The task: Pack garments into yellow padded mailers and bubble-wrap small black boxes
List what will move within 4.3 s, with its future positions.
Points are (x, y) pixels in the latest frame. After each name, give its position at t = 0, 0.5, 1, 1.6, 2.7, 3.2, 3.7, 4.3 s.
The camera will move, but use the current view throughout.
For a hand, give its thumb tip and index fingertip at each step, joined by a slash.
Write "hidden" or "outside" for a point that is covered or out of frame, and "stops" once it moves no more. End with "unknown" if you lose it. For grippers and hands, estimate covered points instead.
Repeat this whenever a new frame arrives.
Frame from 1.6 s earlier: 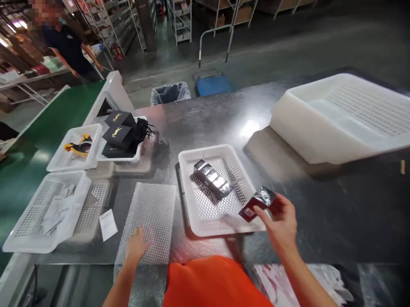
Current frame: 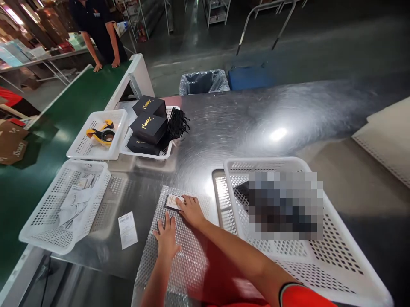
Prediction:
left hand: (176, 249)/(173, 218) (178, 251)/(175, 218) (176, 250)/(173, 217) (177, 248)/(173, 218) (177, 249)/(168, 212) (178, 250)/(168, 212) (178, 249)/(168, 212) (173, 229)/(175, 209)
right hand: (180, 211)/(176, 199) (180, 209)/(176, 198) (181, 211)/(176, 200) (179, 215)/(176, 204) (176, 210)/(172, 198) (176, 211)/(173, 199) (175, 212)/(172, 199) (182, 193)/(182, 186)

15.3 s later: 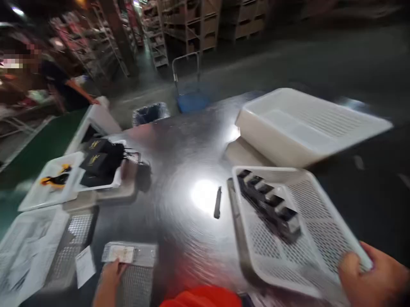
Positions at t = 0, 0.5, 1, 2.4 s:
black utility knife: (218, 203) (193, 215) (170, 227) (215, 254)

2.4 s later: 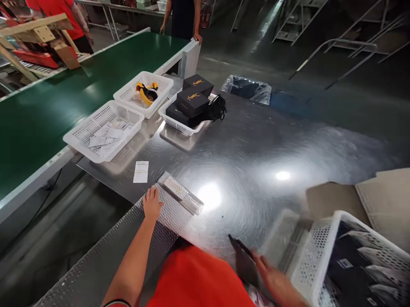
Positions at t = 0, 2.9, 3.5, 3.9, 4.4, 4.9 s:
small black box: (175, 188) (205, 176) (165, 159) (183, 169) (213, 180) (195, 195)
bubble wrap sheet: (168, 209) (209, 189) (161, 164) (175, 163) (211, 181) (184, 210)
black utility knife: (245, 250) (254, 219) stops
left hand: (161, 201)/(158, 188) (205, 174)/(200, 173) (164, 158)/(161, 151) (183, 172)/(194, 169) (200, 183)/(202, 167) (195, 207)/(193, 197)
right hand: (257, 265)/(243, 249) (212, 191)/(207, 185) (190, 186)/(193, 183) (202, 169)/(191, 175) (217, 181)/(214, 178) (202, 196)/(195, 191)

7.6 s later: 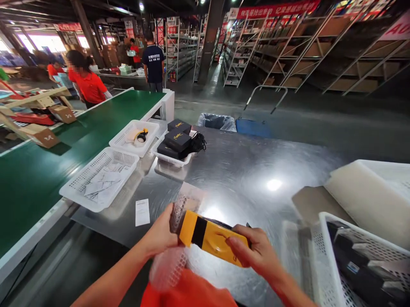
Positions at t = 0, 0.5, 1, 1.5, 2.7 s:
small black box: (184, 213) (173, 212) (172, 208) (169, 210) (170, 223)
bubble wrap sheet: (177, 236) (164, 235) (167, 221) (165, 223) (169, 235)
yellow padded mailer with black stripe: (213, 238) (199, 238) (195, 230) (196, 232) (206, 227)
left hand: (188, 237)/(185, 212) (170, 211)/(175, 207) (171, 208)/(173, 204) (168, 207)/(170, 205) (174, 214)/(171, 211)
right hand: (227, 233)/(237, 250) (210, 234)/(222, 252) (202, 227)/(213, 243) (204, 225)/(214, 239) (219, 224)/(225, 232)

